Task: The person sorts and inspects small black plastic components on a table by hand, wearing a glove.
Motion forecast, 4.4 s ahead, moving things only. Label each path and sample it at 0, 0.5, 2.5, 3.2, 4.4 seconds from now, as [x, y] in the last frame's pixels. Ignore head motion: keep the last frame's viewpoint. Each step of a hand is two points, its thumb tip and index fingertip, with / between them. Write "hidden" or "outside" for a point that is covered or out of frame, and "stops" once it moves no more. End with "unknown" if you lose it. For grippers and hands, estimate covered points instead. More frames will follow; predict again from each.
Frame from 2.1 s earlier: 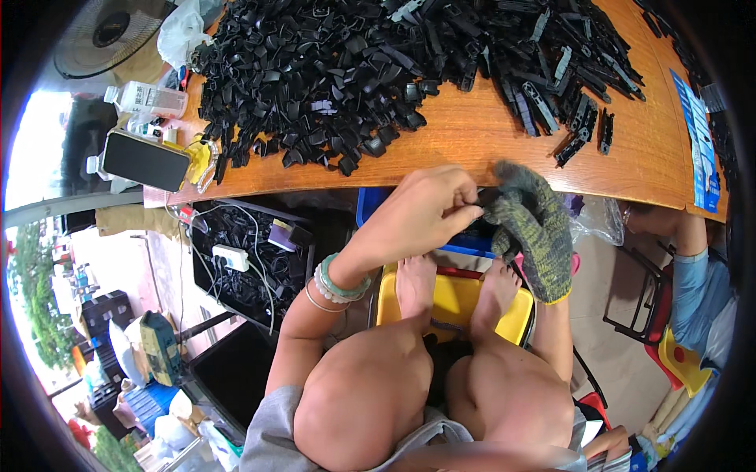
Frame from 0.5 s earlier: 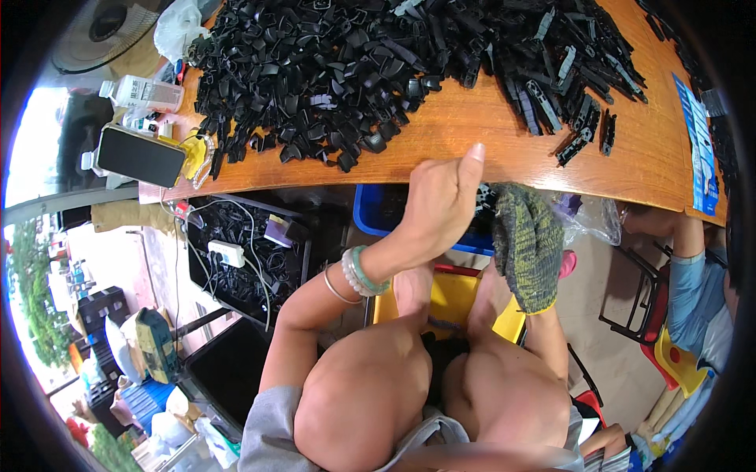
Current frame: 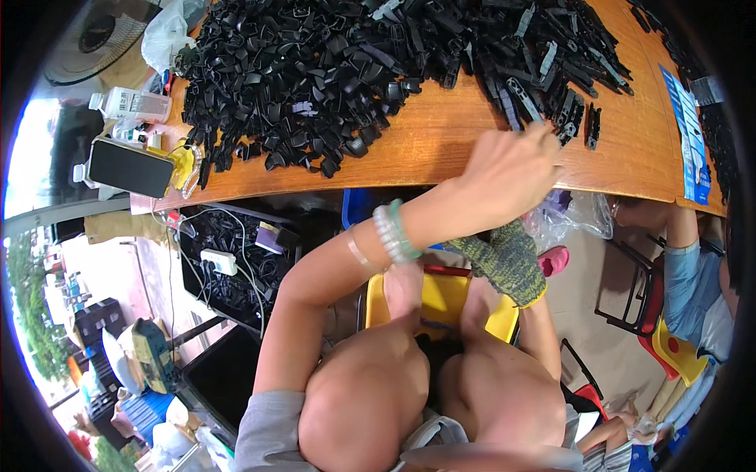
left hand: [554, 160]/[538, 149] [492, 214]/[487, 197] [495, 134]/[481, 136] [426, 125]/[425, 120] [431, 104]/[428, 103]
right hand: [460, 239]/[464, 227] [510, 194]/[506, 170] [472, 220]/[467, 207] [513, 179]/[496, 161] [502, 165]/[481, 153]

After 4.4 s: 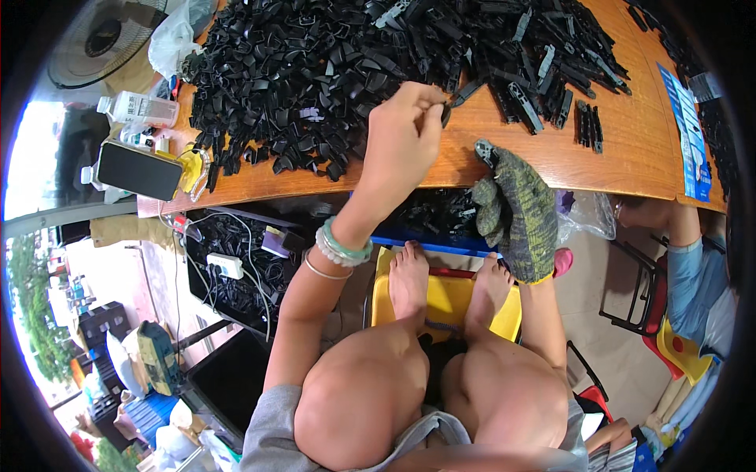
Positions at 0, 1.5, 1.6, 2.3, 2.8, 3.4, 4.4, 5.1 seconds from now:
long black plastic strip: [488, 156] [484, 188] [483, 186] [484, 178] [490, 175] [496, 197] hidden hidden
long black plastic strip: [526, 107] [526, 107] [526, 107] [526, 107] [526, 107] [526, 107] [477, 179] [479, 176]
small black plastic cap: hidden hidden hidden hidden [401, 114] [401, 114] [404, 112] [467, 158]
left hand: [439, 108]/[436, 107] [462, 102]/[452, 93] [461, 102]/[450, 93] [435, 95]/[435, 86] [462, 160]/[460, 169] [490, 150]/[472, 187] [407, 113]/[396, 117] [460, 155]/[457, 165]
right hand: [508, 167]/[487, 155] [501, 189]/[487, 186] [501, 189]/[487, 186] [510, 174]/[494, 168] [509, 182]/[498, 168] [495, 211]/[497, 190] [488, 201]/[494, 178] [498, 195]/[495, 177]

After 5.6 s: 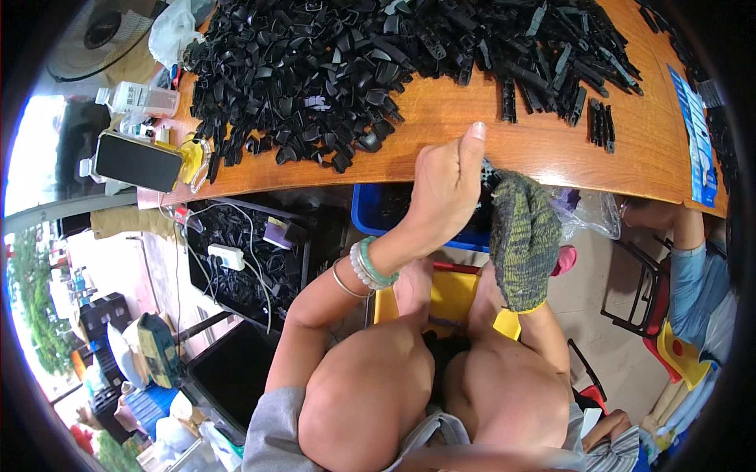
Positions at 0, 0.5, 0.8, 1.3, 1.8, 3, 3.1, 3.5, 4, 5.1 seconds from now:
long black plastic strip: [508, 99] [508, 99] [478, 132] [473, 154] [476, 148] [481, 188] [484, 188] [493, 202] [496, 211] hidden
left hand: [476, 132]/[466, 171] [518, 113]/[486, 105] [490, 161]/[465, 158] [390, 68]/[377, 57] [430, 110]/[423, 93] [466, 169]/[474, 170] [469, 167]/[473, 173] [485, 157]/[466, 197] [526, 116]/[508, 114] [450, 114]/[451, 110]
right hand: [506, 199]/[501, 183] [494, 206]/[488, 199] [520, 188]/[506, 185] [489, 180]/[477, 158] [486, 171]/[475, 153] [504, 213]/[494, 193] [502, 218]/[494, 197] [503, 231]/[494, 205] [508, 222]/[502, 202] [541, 168]/[528, 148]

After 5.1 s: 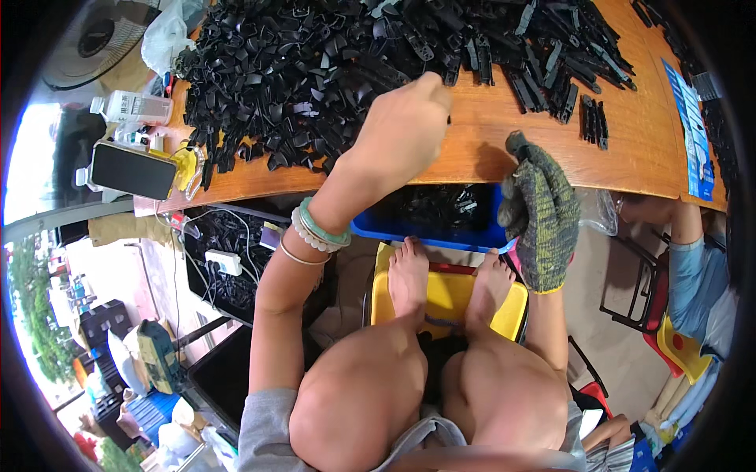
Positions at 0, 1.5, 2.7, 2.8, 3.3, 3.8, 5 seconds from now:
long black plastic strip: hidden hidden hidden hidden [542, 176] [493, 195] [487, 217]
left hand: [437, 117]/[438, 112] [399, 121]/[389, 141] [528, 171]/[536, 138] [522, 171]/[529, 138] [532, 193]/[519, 177] [403, 163]/[396, 154] [474, 181]/[466, 207]
right hand: [531, 168]/[518, 148] [614, 162]/[605, 142] [553, 48]/[567, 41] [560, 64]/[568, 51] [641, 134]/[637, 104] [511, 201]/[501, 186] [496, 236]/[490, 218]

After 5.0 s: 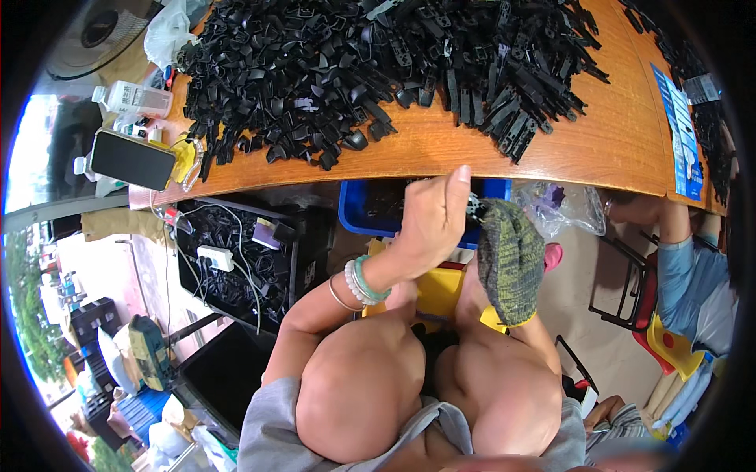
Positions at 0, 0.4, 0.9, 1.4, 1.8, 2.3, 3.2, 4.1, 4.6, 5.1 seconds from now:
long black plastic strip: hidden hidden [485, 162] [451, 175] [448, 179] [453, 191] hidden hidden hidden hidden
long black plastic strip: hidden hidden [438, 91] [438, 91] [438, 91] [438, 91] [456, 139] [443, 179] [435, 182] [446, 189]
small black plastic cap: [378, 130] [378, 130] [378, 130] [386, 131] [414, 163] [437, 173] hidden hidden hidden hidden
small black plastic cap: hidden hidden hidden hidden hidden hidden hidden hidden [367, 145] [432, 170]
small black plastic cap: hidden hidden hidden hidden [350, 141] [350, 141] [350, 141] [385, 134] stops
left hand: [464, 172]/[456, 198] [492, 134]/[474, 139] [461, 170]/[463, 164] [386, 136]/[373, 136] [410, 160]/[413, 152] [435, 168]/[425, 189] [448, 156]/[436, 150] [392, 148]/[373, 131] [362, 144]/[358, 140] [421, 170]/[423, 172]
right hand: [485, 227]/[479, 209] [475, 217]/[471, 201] [494, 189]/[482, 171] [474, 176]/[463, 167] [468, 196]/[462, 179] [472, 209]/[473, 189] [483, 190]/[471, 181] [454, 206]/[444, 180] [449, 205]/[438, 182] [463, 213]/[459, 190]

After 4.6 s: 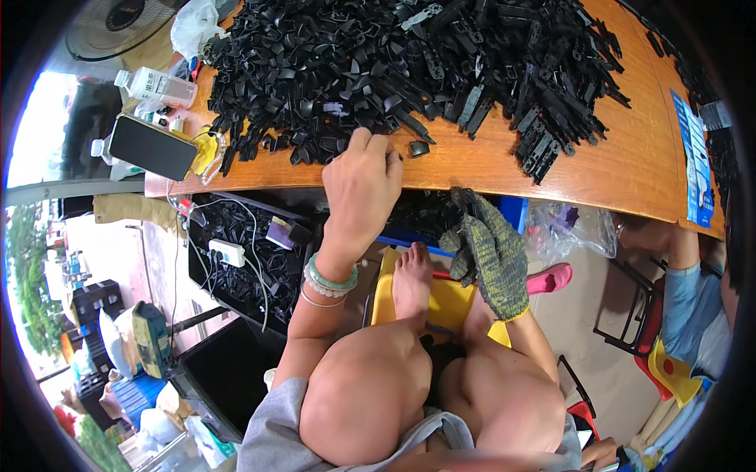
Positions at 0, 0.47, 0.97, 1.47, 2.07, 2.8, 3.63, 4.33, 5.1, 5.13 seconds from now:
long black plastic strip: [459, 196] [471, 204] [475, 213] hidden hidden hidden hidden hidden hidden hidden
long black plastic strip: hidden [528, 138] [528, 138] [528, 138] [528, 199] [483, 206] [475, 215] [487, 226] hidden hidden
long black plastic strip: [470, 106] [470, 106] [470, 106] [470, 106] [470, 106] [470, 106] [470, 106] [470, 101] [475, 198] [471, 200]
small black plastic cap: [395, 153] [457, 184] hidden hidden hidden hidden hidden hidden hidden hidden
small black plastic cap: [418, 149] [418, 149] [418, 149] [418, 149] [418, 149] [446, 177] [473, 201] hidden hidden hidden
left hand: [389, 152]/[386, 148] [447, 184]/[448, 185] [471, 183]/[457, 206] [522, 176]/[502, 187] [490, 222]/[488, 220] [432, 172]/[435, 162] [465, 201]/[471, 202] [487, 137]/[470, 134] [389, 104]/[379, 101] [392, 105]/[381, 100]
right hand: [471, 220]/[461, 196] [485, 228]/[482, 206] [484, 242]/[477, 218] [503, 230]/[508, 216] [505, 219]/[501, 198] [493, 217]/[483, 203] [495, 231]/[491, 215] [489, 232]/[484, 219] [489, 214]/[477, 198] [486, 215]/[473, 199]

